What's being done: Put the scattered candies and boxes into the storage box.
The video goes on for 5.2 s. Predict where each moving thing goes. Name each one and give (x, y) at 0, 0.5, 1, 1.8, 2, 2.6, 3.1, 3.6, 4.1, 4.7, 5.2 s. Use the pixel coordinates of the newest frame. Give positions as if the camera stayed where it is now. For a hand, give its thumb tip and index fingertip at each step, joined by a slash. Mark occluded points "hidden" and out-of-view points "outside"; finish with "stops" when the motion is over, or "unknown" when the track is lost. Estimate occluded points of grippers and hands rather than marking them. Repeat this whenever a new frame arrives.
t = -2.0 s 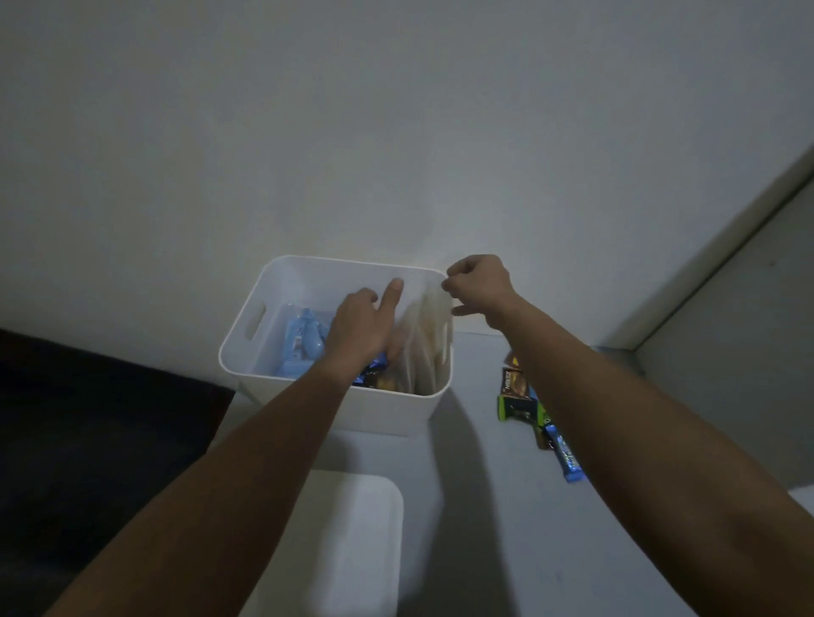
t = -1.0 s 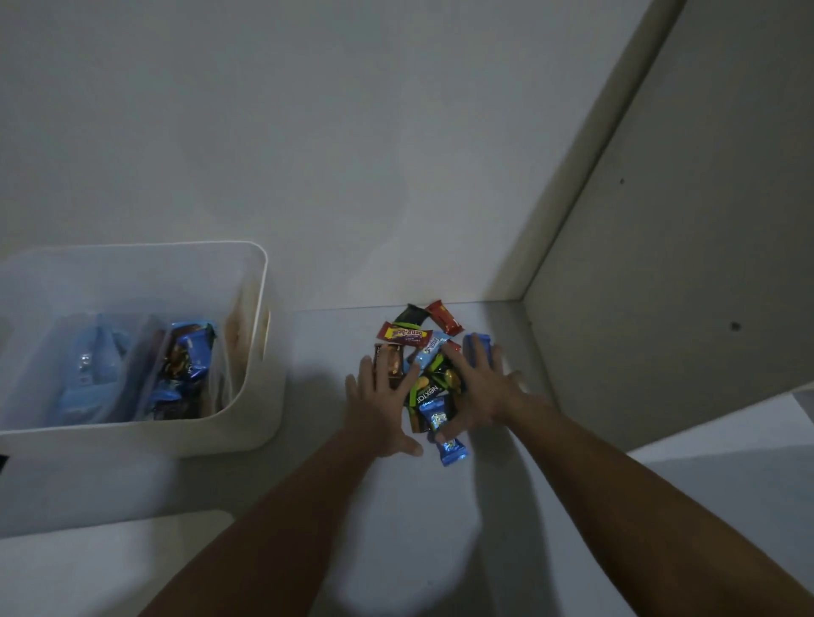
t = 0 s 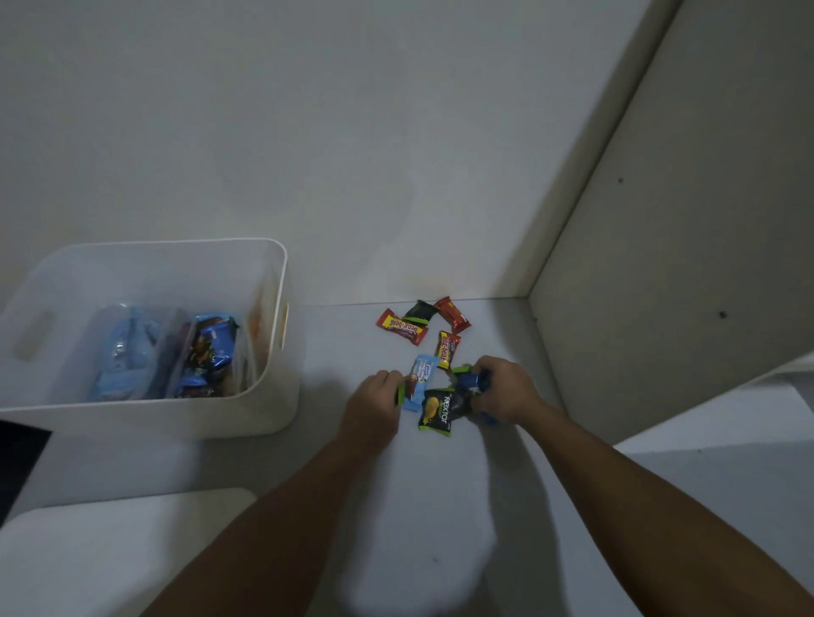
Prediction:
bunch of light blue, green and brown candies: (407, 388) (404, 390) (411, 395) (343, 298) (249, 287) (166, 359) stops
bunch of dark blue and black candies: (466, 392) (451, 407) (463, 409) (401, 264) (301, 245) (203, 335) stops
dark snack packet with orange edges: hidden (445, 423) (427, 421) (403, 452) (403, 452) (403, 452) (403, 452) (422, 440) (415, 355) (347, 313) (251, 254)
red and yellow candy pair: (449, 332) (449, 332) (449, 332) (449, 332) (449, 332) (449, 332) (449, 332) (448, 332) (451, 326) (468, 355) (341, 261)
left hand: (393, 395)/(397, 398) (398, 406)/(402, 369) (412, 426)/(417, 385) (310, 304)/(317, 294) (202, 294)/(207, 283) (140, 303)/(147, 283) (366, 357)/(365, 328) (447, 436)/(418, 392) (427, 352)/(420, 315) (418, 357)/(407, 354) (278, 241)/(260, 256)
right hand: (473, 405)/(474, 384) (449, 425)/(452, 386) (456, 430)/(454, 402) (385, 293)/(388, 275) (272, 273)/(271, 255) (211, 282)/(210, 255) (427, 310)/(425, 294) (428, 366)/(454, 329) (441, 342)/(442, 319) (457, 358)/(474, 364) (317, 209)/(330, 255)

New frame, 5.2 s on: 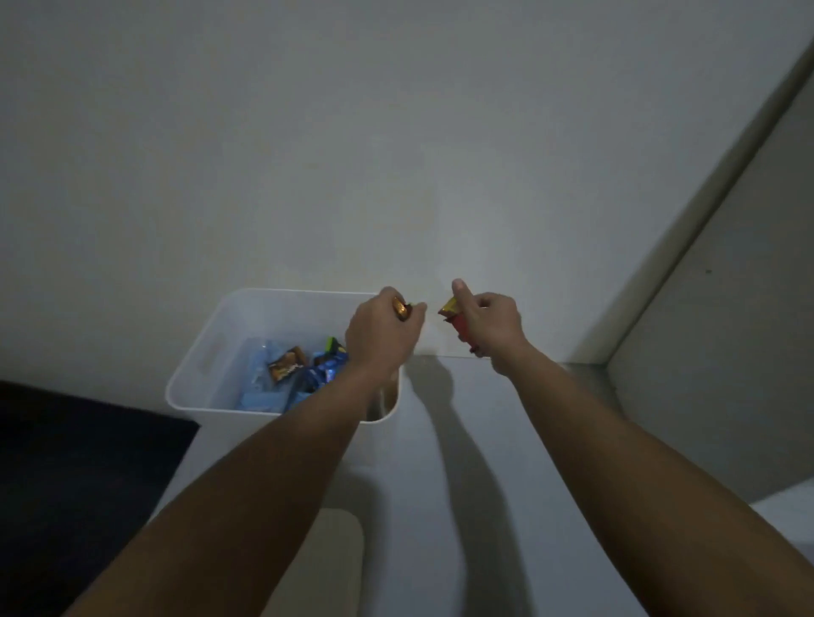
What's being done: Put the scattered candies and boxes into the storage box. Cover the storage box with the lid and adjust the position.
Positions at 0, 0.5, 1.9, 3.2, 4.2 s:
white plastic lid: (312, 572) (312, 572) (312, 572) (256, 561) (302, 338)
red and yellow candy pair: (457, 319) (344, 364) (317, 393) (317, 393) hidden
left hand: (422, 301)/(402, 311) (277, 286)/(301, 333) (190, 491)/(185, 472) outside (137, 373)/(169, 350)
right hand: (456, 279)/(457, 314) (337, 295)/(352, 330) (311, 495)/(315, 455) outside/(393, 605) (391, 365)/(406, 346)

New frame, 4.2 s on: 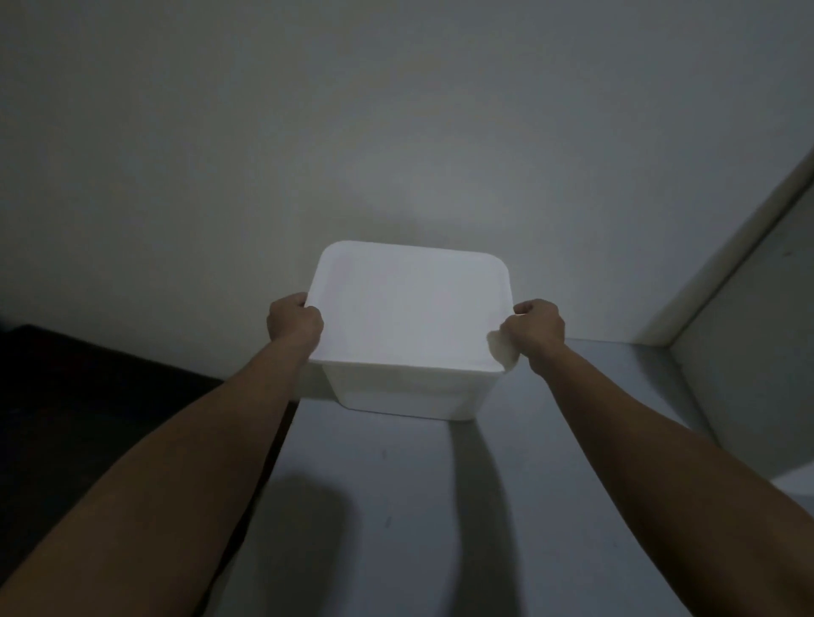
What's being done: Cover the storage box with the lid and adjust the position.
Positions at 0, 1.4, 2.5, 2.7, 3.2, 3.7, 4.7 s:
white plastic lid: (411, 305) (417, 323) (421, 330) (424, 335) (426, 352) (424, 354) (418, 334)
left hand: (302, 321)/(320, 306) (321, 320)/(315, 311) (404, 315)/(394, 291) (404, 307)/(387, 283) (406, 286)/(406, 267) (379, 282)/(358, 268) (330, 302)/(318, 296)
right hand: (508, 324)/(516, 310) (500, 325)/(512, 314) (435, 318)/(454, 296) (435, 313)/(456, 292) (426, 288)/(439, 267) (451, 286)/(483, 270) (498, 315)/(504, 318)

